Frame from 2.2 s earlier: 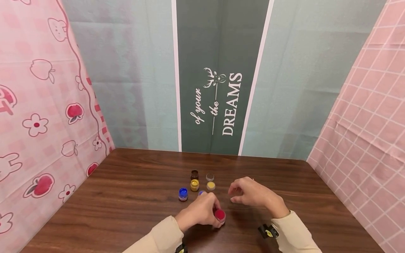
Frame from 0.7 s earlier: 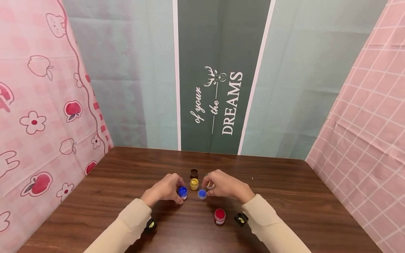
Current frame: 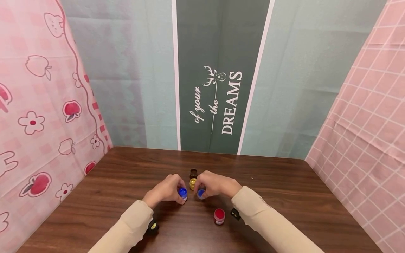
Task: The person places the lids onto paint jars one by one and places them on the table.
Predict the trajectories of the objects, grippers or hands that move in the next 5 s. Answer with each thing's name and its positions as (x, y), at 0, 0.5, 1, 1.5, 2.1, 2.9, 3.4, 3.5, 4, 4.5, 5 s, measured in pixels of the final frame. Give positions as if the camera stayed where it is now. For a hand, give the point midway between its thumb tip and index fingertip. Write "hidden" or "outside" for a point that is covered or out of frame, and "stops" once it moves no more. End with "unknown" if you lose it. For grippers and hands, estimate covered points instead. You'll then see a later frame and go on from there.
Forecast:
blue paint jar: (183, 194) (187, 197) (198, 202) (203, 206) (203, 206) (203, 208) (202, 207) (201, 205) stops
clear lid with blue paint: (201, 193) (205, 194) (211, 192) (208, 200) (206, 203) (205, 204) (205, 204) stops
left hand: (188, 201) (193, 204) (203, 210) (208, 214) (209, 214) (209, 217) (208, 216) (208, 214) stops
right hand: (202, 199) (207, 201) (212, 197) (211, 204) (209, 207) (206, 209) (205, 208) (207, 207) (206, 207) (206, 205) (204, 203)

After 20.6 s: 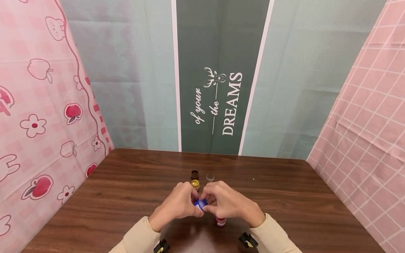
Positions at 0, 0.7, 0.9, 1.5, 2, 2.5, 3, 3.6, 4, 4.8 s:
blue paint jar: (199, 205) (194, 204) (192, 204) (192, 209) (192, 210) (192, 210) (192, 210) (192, 210) (192, 210) hidden
clear lid with blue paint: (202, 204) (197, 202) (194, 202) (192, 206) (192, 207) (192, 207) (192, 207) (192, 207) (192, 207) hidden
yellow paint jar: (195, 184) (195, 184) (195, 184) (195, 184) (195, 184) (195, 184) (194, 185) (195, 191) (195, 198) (202, 210)
clear lid with yellow paint: hidden hidden (211, 186) (211, 186) (211, 186) (211, 186) (211, 186) (213, 188) (218, 188) (217, 198)
left hand: (204, 214) (199, 210) (196, 211) (196, 216) (191, 186) (199, 189) (198, 191) (199, 197) (199, 205) (207, 217)
right hand: (207, 209) (210, 202) (214, 199) (219, 196) (218, 189) (215, 188) (214, 190) (216, 193) (218, 191) (221, 203)

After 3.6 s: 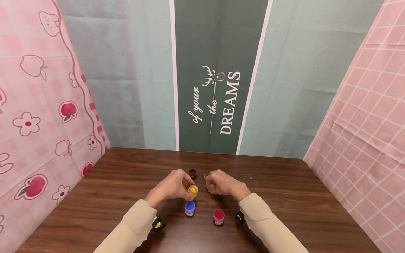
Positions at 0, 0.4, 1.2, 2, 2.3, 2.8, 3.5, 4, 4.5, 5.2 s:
yellow paint jar: (193, 190) (193, 198) (201, 209) (203, 211) (203, 211) (202, 211) (200, 208) (199, 207) (198, 205) (197, 204)
clear lid with yellow paint: (211, 187) (215, 187) (215, 198) (210, 204) (208, 205) (207, 205) (205, 205) (203, 204) (203, 203) (201, 201)
left hand: (197, 197) (197, 204) (205, 217) (207, 219) (208, 219) (207, 219) (206, 216) (206, 215) (206, 213) (204, 211)
right hand: (214, 192) (216, 190) (219, 203) (212, 209) (210, 209) (209, 209) (208, 210) (206, 210) (206, 208) (204, 205)

